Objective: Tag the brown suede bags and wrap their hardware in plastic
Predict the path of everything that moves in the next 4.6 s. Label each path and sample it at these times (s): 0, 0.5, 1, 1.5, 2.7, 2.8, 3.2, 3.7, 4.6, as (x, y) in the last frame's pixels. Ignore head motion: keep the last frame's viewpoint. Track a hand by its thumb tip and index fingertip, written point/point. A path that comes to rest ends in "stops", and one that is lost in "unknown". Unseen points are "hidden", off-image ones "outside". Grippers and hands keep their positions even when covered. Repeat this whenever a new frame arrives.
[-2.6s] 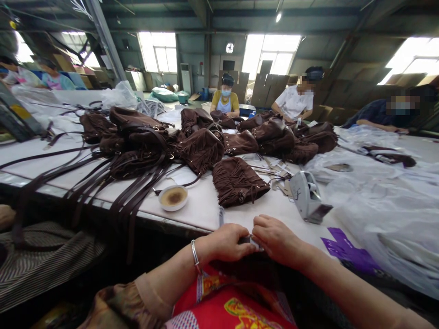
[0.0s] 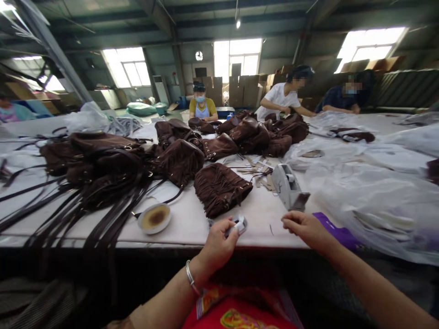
brown suede fringed bag: (221, 188) (221, 188) (221, 188) (221, 188) (219, 182) (219, 180) (217, 180) (218, 182) (221, 183)
coiled plastic-wrapped strap: (237, 226) (232, 223) (232, 223) (231, 224) (204, 207) (201, 200) (195, 203) stops
brown strap with metal buckle: hidden hidden hidden hidden (248, 187) (247, 187) (238, 188) (234, 236) (224, 227)
left hand: (238, 229)/(241, 233) (235, 237)/(238, 232) (236, 241)/(238, 240) (231, 237)/(235, 235) (206, 212)/(208, 212) (199, 206)/(205, 203) (211, 221)/(219, 212) (238, 257)/(239, 233) (206, 239)/(211, 239)
right hand: (283, 220)/(282, 223) (237, 229)/(245, 241) (237, 230)/(247, 240) (234, 237)/(238, 241) (258, 190)/(252, 182) (256, 189)/(249, 181) (249, 185)/(242, 183) (234, 222)/(238, 213) (244, 219)/(240, 222)

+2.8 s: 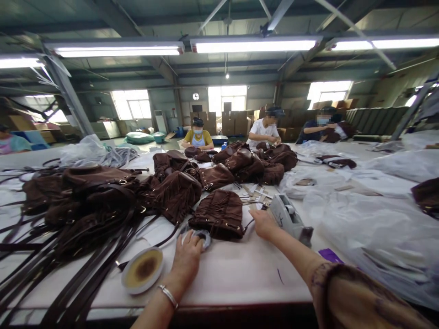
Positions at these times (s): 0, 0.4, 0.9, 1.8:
brown strap with metal buckle: (249, 222) (240, 224) (241, 292) (229, 277)
left hand: (198, 249)/(205, 245) (214, 271)/(222, 257) (250, 325)/(247, 287) (208, 297)/(214, 297)
right hand: (259, 224)/(250, 215) (252, 221)/(244, 218) (240, 270)/(243, 256) (251, 265)/(247, 269)

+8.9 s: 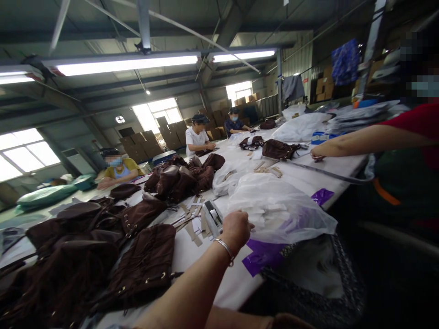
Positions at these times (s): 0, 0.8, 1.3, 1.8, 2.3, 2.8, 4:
brown strap with metal buckle: hidden hidden (176, 323) outside outside outside outside
clear plastic sleeve: (255, 222) (246, 250) outside hidden outside outside outside
left hand: (253, 226)/(247, 225) (226, 245)/(222, 259) outside outside outside outside outside

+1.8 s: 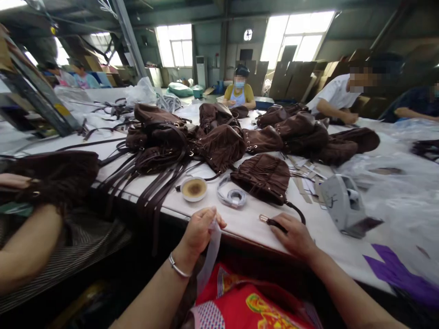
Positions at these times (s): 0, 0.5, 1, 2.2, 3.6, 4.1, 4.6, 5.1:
brown strap with metal buckle: (279, 225) (278, 226) (287, 234) (277, 237) (279, 230) (278, 231) (276, 229) (281, 224)
clear plastic sleeve: (211, 251) (228, 247) (252, 235) (269, 236) (262, 237) (272, 235) (268, 232) (277, 224)
left hand: (215, 208)/(218, 222) (242, 230)/(238, 229) (255, 235)/(252, 232) (276, 242)/(276, 244) (271, 231)/(265, 242) (277, 228)/(274, 241) (276, 228)/(269, 229) (281, 219)/(275, 221)
right hand: (273, 227)/(270, 223) (273, 227)/(270, 223) (284, 237)/(277, 237) (277, 236)/(275, 239) (284, 225)/(286, 233) (283, 225)/(282, 228) (285, 226)/(284, 232) (288, 223)/(283, 226)

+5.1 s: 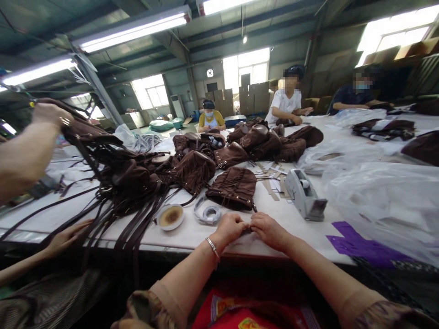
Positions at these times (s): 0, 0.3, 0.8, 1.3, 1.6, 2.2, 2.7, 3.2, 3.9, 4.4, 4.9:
brown strap with metal buckle: (248, 228) (253, 224) (252, 216) (249, 221) (253, 223) (237, 227) (247, 225) (251, 237) (237, 240) (230, 240) (239, 240)
clear plastic sleeve: (246, 229) (249, 225) (251, 217) (250, 218) (254, 218) (238, 219) (247, 223) (253, 234) (237, 241) (230, 241) (239, 240)
left hand: (247, 224)/(245, 228) (246, 220)/(245, 224) (251, 210)/(250, 214) (247, 236)/(242, 229) (253, 239)/(251, 237) (239, 208)/(240, 212) (246, 242)/(246, 242) (251, 242)/(254, 240) (227, 248)/(227, 239) (213, 233)/(216, 234) (235, 235)/(231, 236)
right hand: (254, 226)/(250, 230) (260, 219)/(254, 213) (255, 217)/(252, 219) (259, 205)/(259, 207) (259, 202)/(259, 205) (248, 202)/(250, 205) (249, 207)/(253, 217) (252, 209)/(253, 213) (251, 239)/(250, 242) (242, 240)/(246, 246) (243, 245)/(246, 251)

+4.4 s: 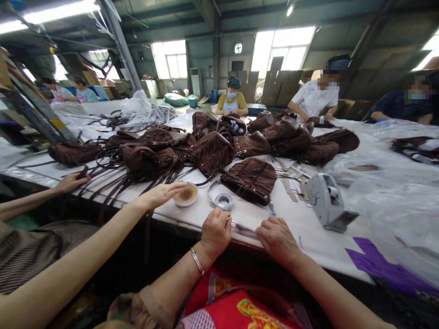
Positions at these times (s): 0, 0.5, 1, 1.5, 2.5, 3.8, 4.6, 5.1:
brown strap with metal buckle: (246, 229) (254, 231) (252, 227) (248, 221) (250, 219) (253, 216) (249, 216) (252, 212)
clear plastic sleeve: (246, 230) (254, 231) (253, 228) (248, 221) (251, 220) (253, 216) (249, 216) (252, 212)
left hand: (231, 219)/(232, 220) (250, 226)/(245, 225) (249, 225)/(245, 228) (243, 226)/(243, 227) (251, 221)/(248, 222) (246, 219)/(248, 223) (247, 224)/(250, 221) (255, 221)/(253, 219)
right hand: (258, 232)/(261, 238) (259, 237)/(260, 242) (254, 222)/(256, 226) (253, 219)/(255, 222) (255, 220)/(252, 225) (261, 221)/(263, 226) (253, 220)/(255, 222) (255, 219)/(256, 222)

